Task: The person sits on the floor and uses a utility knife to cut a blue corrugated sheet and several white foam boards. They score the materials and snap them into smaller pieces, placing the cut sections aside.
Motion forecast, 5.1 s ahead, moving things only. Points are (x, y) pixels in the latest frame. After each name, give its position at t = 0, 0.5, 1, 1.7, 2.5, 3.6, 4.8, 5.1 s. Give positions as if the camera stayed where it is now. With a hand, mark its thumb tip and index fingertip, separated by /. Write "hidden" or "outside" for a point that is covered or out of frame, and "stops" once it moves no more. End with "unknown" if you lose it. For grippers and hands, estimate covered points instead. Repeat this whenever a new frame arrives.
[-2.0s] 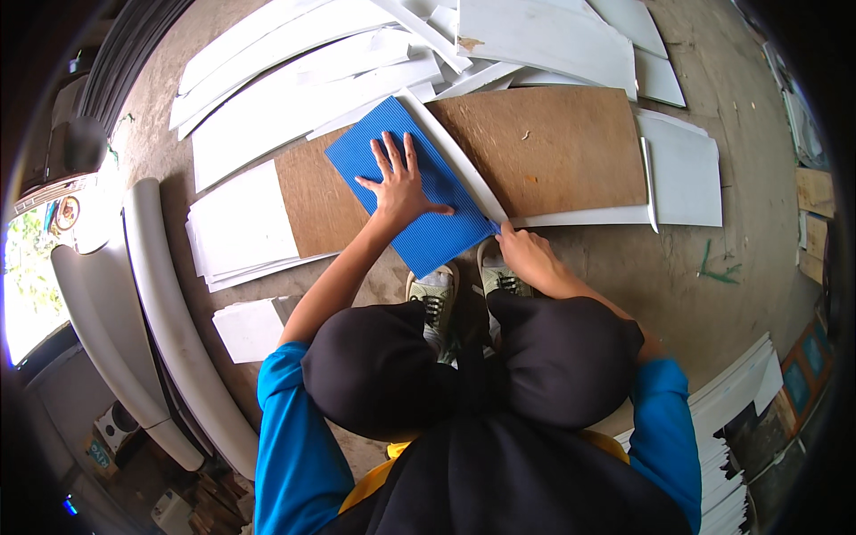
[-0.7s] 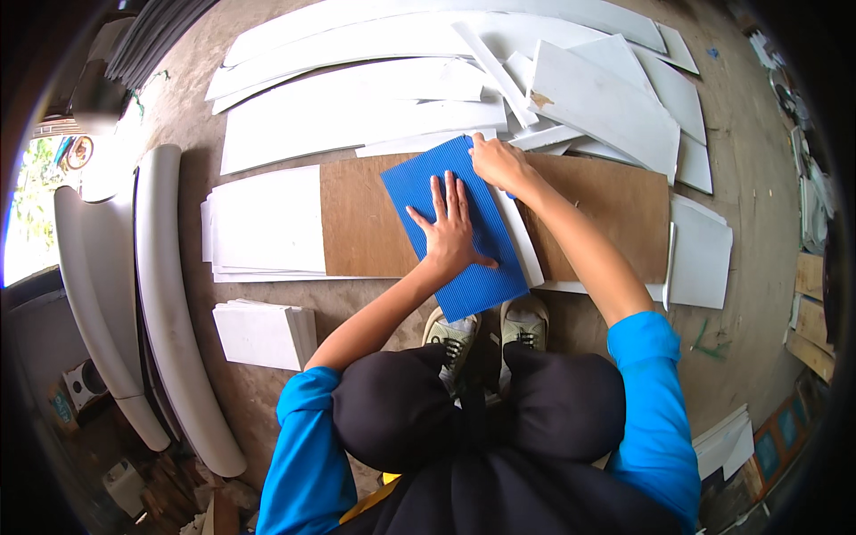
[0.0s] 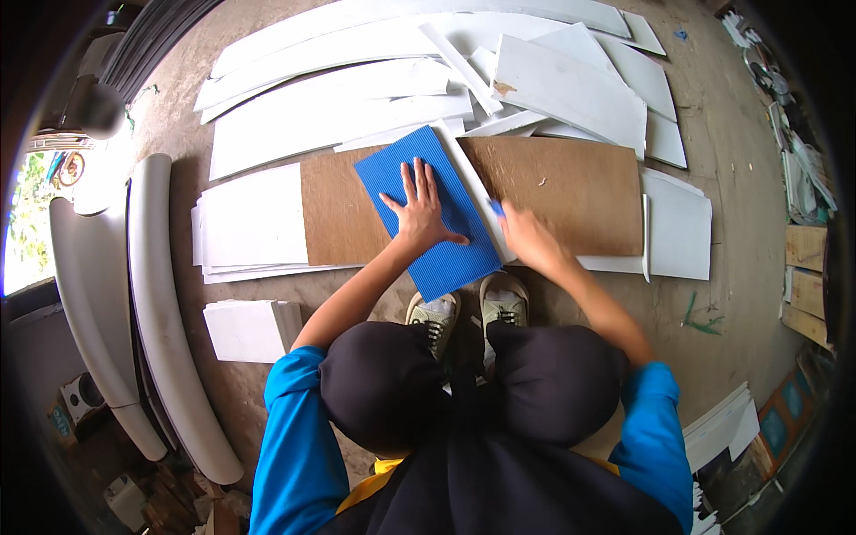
blue utility knife: (498, 210) (449, 147) (471, 183) (514, 282) (453, 148) (473, 155) (509, 270) (509, 273)
right hand: (503, 219)/(509, 214) (442, 139)/(450, 138) (460, 176)/(468, 176) (517, 283)/(523, 276) (440, 137)/(450, 133) (474, 159)/(482, 157) (513, 279)/(519, 274) (515, 283)/(521, 279)

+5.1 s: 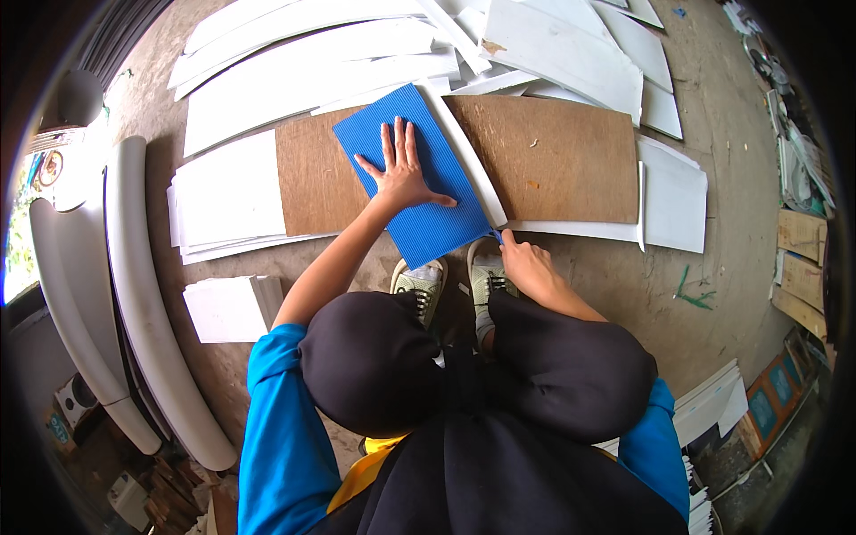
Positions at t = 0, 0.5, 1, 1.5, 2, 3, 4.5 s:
blue corrugated sheet: (413, 175) (413, 175) (413, 175) (413, 175) (415, 173) (374, 65) (309, 138)
white foam board: (465, 152) (465, 152) (465, 152) (465, 152) (465, 152) (435, 32) (450, 85)
blue utility knife: (498, 237) (449, 104) (432, 98) (494, 235) (555, 143) (573, 184) (573, 184)
right hand: (504, 247)/(511, 243) (456, 123)/(464, 116) (425, 96)/(435, 93) (497, 242)/(503, 234) (549, 151)/(559, 149) outside/(451, 7) outside/(515, 4)

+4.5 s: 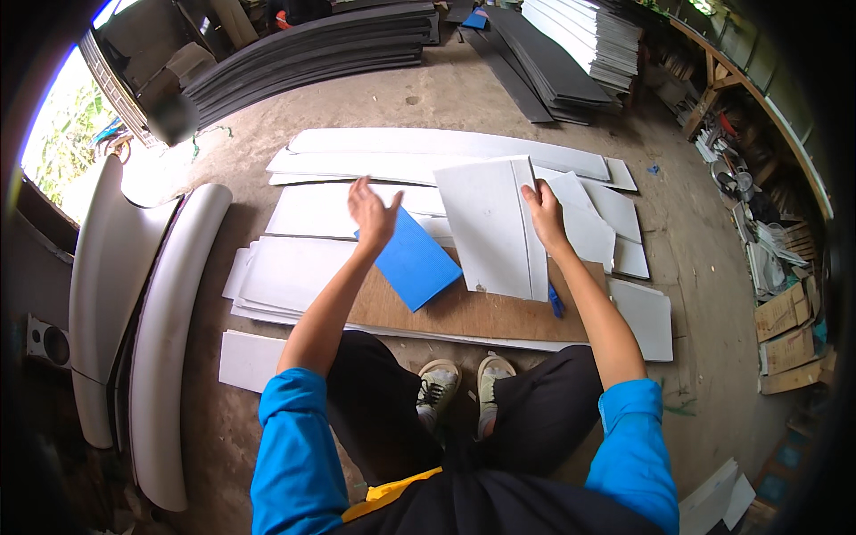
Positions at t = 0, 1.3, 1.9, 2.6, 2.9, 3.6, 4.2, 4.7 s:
white foam board: (494, 227) (495, 255) (484, 255) (487, 250) (487, 250) stops
blue utility knife: (555, 301) (545, 287) (560, 240) (534, 236) (528, 236) (525, 242) (522, 227) (525, 226)
left hand: (403, 194)/(366, 176) (514, 234)/(499, 211) (491, 225)/(489, 199) (509, 213)/(502, 199) (508, 211)/(499, 199) (512, 210)/(498, 208) (511, 214)/(499, 209) (511, 221)/(504, 213)
right hand: (523, 185)/(526, 189) (541, 291)/(551, 281) (560, 257)/(557, 248) (532, 258)/(539, 245) (526, 256)/(535, 248) (522, 257)/(535, 253) (521, 243)/(531, 243) (524, 245)/(534, 247)

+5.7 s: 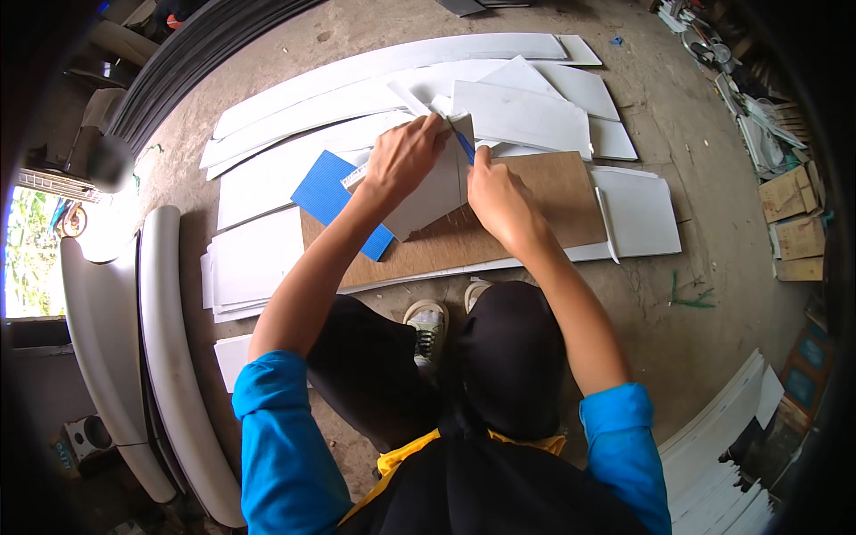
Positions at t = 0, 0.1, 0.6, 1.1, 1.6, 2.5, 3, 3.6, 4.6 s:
left hand: (446, 139)/(434, 131) (446, 136)/(435, 128) (448, 140)/(434, 128) (444, 128)/(446, 116) (444, 124)/(446, 113) (443, 124)/(449, 112) (447, 131)/(453, 119) (459, 125)/(447, 119) (464, 138)/(462, 128)
right hand: (472, 172)/(487, 166) (469, 165)/(485, 161) (471, 166)/(487, 164) (463, 158)/(476, 156) (466, 151)/(481, 153) (462, 145)/(479, 147) (467, 156)/(481, 160) (478, 170)/(494, 172) (473, 169)/(485, 172)

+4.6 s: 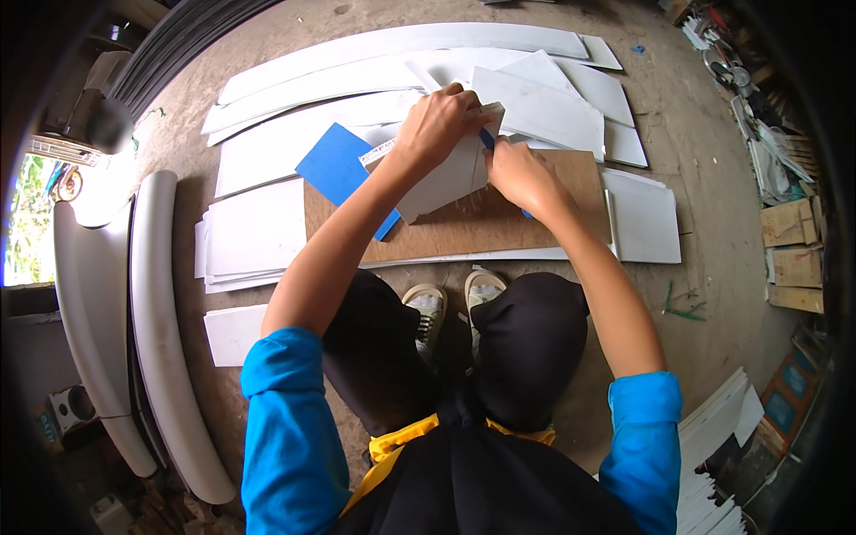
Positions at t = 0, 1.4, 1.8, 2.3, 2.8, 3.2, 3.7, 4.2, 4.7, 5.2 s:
blue utility knife: (488, 142) (489, 155) (486, 156) (491, 158) (484, 154) (491, 167) (491, 169) (483, 165) (487, 178) (489, 176)
left hand: (487, 125)/(485, 115) (490, 128)/(467, 122) (484, 135)/(466, 127) (482, 132)/(467, 121) (487, 133)/(472, 124) (489, 145)/(479, 132) (488, 137)/(474, 125) (489, 140)/(473, 124) (483, 126)/(467, 112) (487, 131)/(469, 117)
right hand: (492, 158)/(502, 162) (495, 170)/(505, 170) (492, 166)/(500, 166) (495, 172)/(507, 170) (485, 164)/(495, 165) (492, 177)/(502, 174) (494, 182)/(502, 182) (485, 171)/(492, 172) (490, 193)/(501, 190) (491, 186)/(501, 189)

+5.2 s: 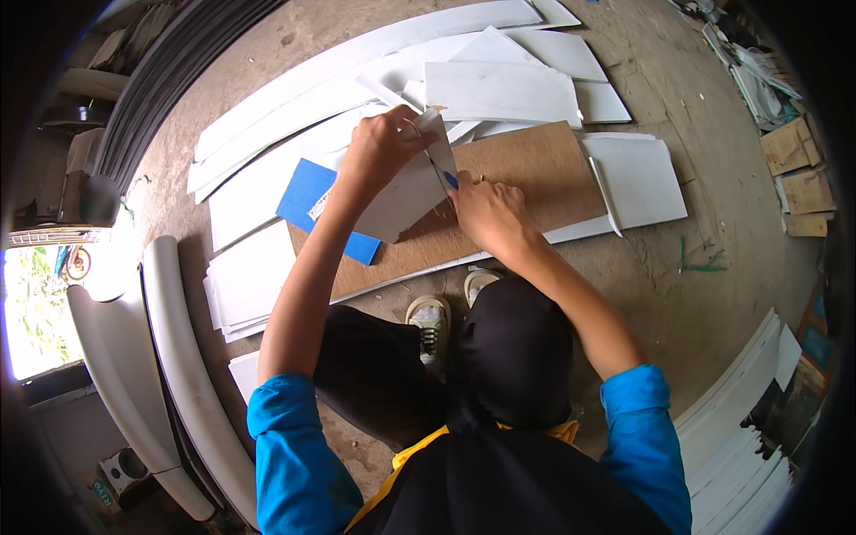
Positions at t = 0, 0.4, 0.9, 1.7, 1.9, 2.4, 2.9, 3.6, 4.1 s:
white foam board: (397, 194) (405, 200) (409, 199) (408, 212) (394, 180) (414, 182) (417, 180) (415, 184) (418, 198)
blue utility knife: (451, 181) (446, 178) (455, 182) (476, 218) (455, 188) (465, 202) (468, 202) (464, 206) (480, 236)
left hand: (434, 136)/(413, 125) (441, 149)/(421, 147) (439, 149)/(419, 138) (441, 148)/(420, 135) (430, 125)/(412, 107) (447, 129)/(427, 110) (448, 133)/(429, 108) (444, 125)/(425, 110) (456, 131)/(436, 114)
right hand: (454, 191)/(467, 191) (451, 186)/(463, 187) (456, 191)/(469, 194) (476, 224)/(484, 222) (460, 197)/(466, 191) (464, 206)/(476, 204) (465, 209)/(476, 206) (465, 213)/(471, 207) (480, 243)/(490, 240)

